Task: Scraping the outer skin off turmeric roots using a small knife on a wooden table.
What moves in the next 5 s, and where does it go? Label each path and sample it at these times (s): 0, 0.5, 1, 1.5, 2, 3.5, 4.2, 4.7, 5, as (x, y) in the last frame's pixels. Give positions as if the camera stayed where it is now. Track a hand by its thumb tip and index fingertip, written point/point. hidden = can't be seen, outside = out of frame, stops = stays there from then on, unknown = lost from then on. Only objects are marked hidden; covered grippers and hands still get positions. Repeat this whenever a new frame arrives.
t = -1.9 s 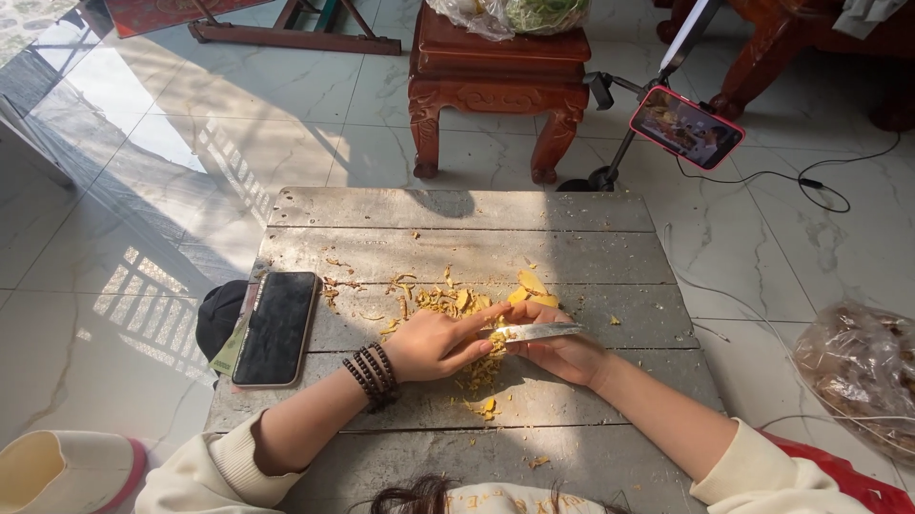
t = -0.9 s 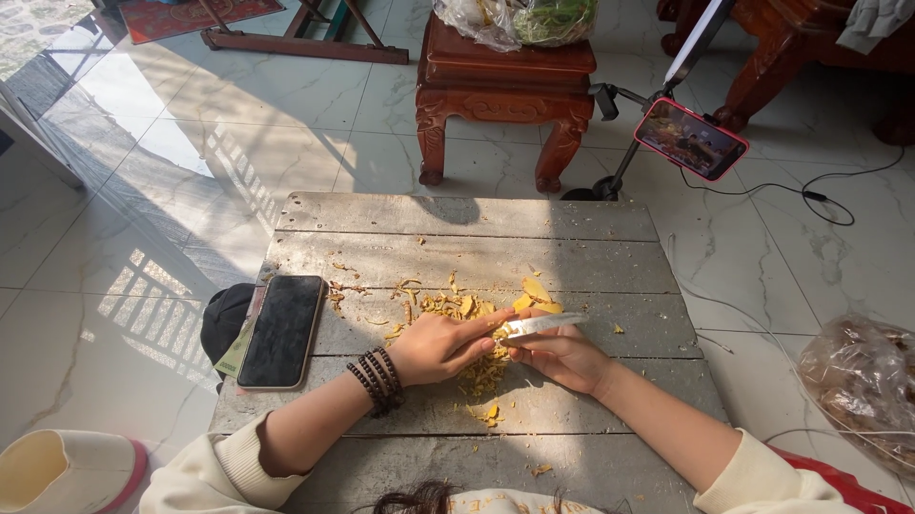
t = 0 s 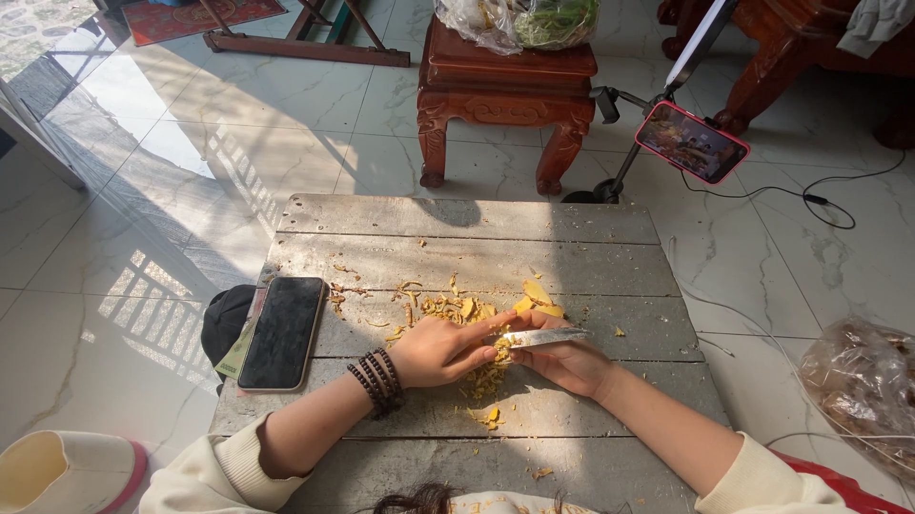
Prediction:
small turmeric root piece: (503, 346) (502, 333) (504, 344) (504, 343) (503, 339) (499, 337) (643, 214) (658, 209) (666, 207)
right hand: (519, 343)/(513, 327) (520, 345)/(516, 330) (518, 342)/(511, 325) (518, 340)/(510, 326) (519, 341)/(510, 324) (519, 343)/(509, 323) (651, 222)/(651, 178) (688, 223)/(700, 173) (693, 225)/(705, 175)

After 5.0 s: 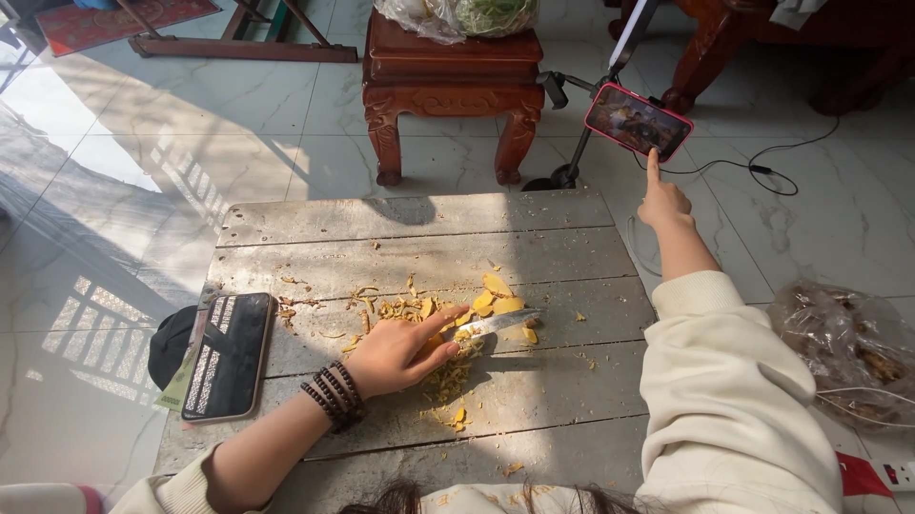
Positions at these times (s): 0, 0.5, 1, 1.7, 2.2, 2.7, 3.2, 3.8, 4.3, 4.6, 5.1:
small turmeric root piece: (619, 188) (631, 183) (479, 300) (471, 339) (469, 338) (464, 335) (467, 329) (467, 336) (465, 328) (466, 327) (466, 341)
left hand: (452, 347)/(463, 313) (454, 347)/(464, 311) (448, 344)/(456, 293) (451, 349)/(469, 305) (448, 350)/(465, 302) (451, 344)/(470, 304) stops
right hand: (648, 203)/(655, 153) (639, 188)/(642, 138) (494, 305)/(480, 283) (487, 340)/(468, 317) (481, 336)/(467, 317) (474, 334)/(468, 328) (482, 338)/(474, 328) (475, 336)/(463, 318) (477, 341)/(468, 328) (476, 340)/(468, 330) (472, 341)/(461, 326)

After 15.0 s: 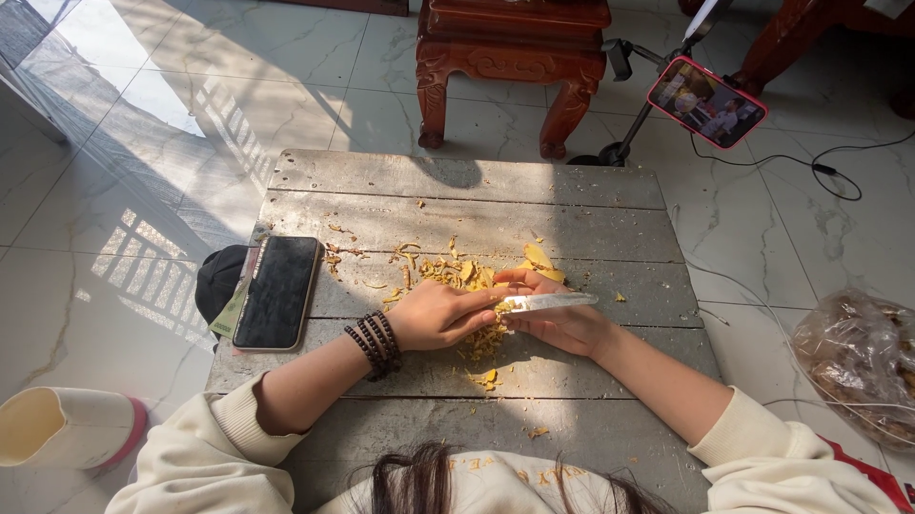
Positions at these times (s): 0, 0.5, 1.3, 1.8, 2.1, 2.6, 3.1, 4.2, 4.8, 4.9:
right hand: (515, 311)/(496, 278) (529, 305)/(499, 276) (526, 309)/(499, 276) (533, 312)/(496, 275) (532, 304)/(500, 276) (527, 311)/(500, 283) (532, 315)/(509, 295) (523, 318)/(517, 301) stops

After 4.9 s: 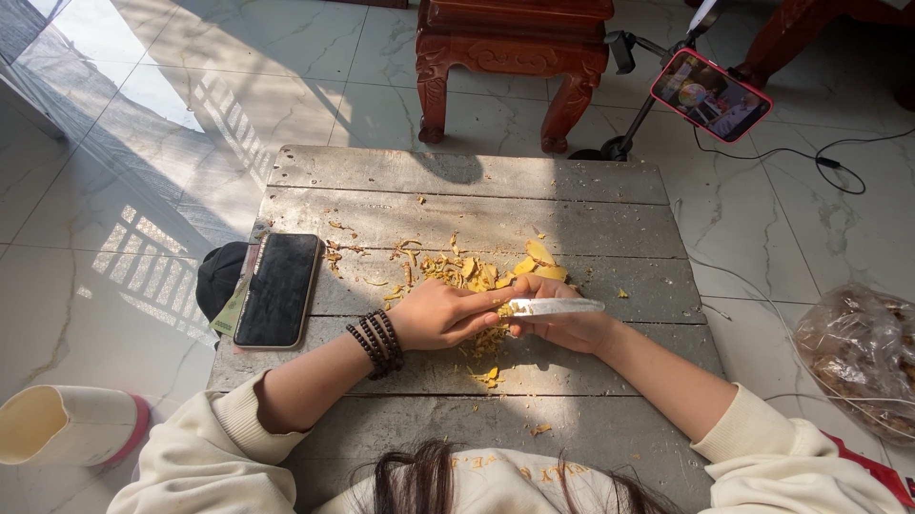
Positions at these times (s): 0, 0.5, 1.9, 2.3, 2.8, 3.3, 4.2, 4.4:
left hand: (492, 318)/(520, 291) (491, 320)/(520, 288) (436, 155)/(442, 113) (361, 105)/(355, 77) (353, 104)/(348, 81) (368, 136)/(361, 132) (366, 134)/(358, 156) (366, 134)/(359, 156)
right hand: (527, 314)/(518, 297) (526, 315)/(516, 297) (518, 304)/(507, 299) (523, 309)/(501, 299) (516, 297)/(505, 292) stops

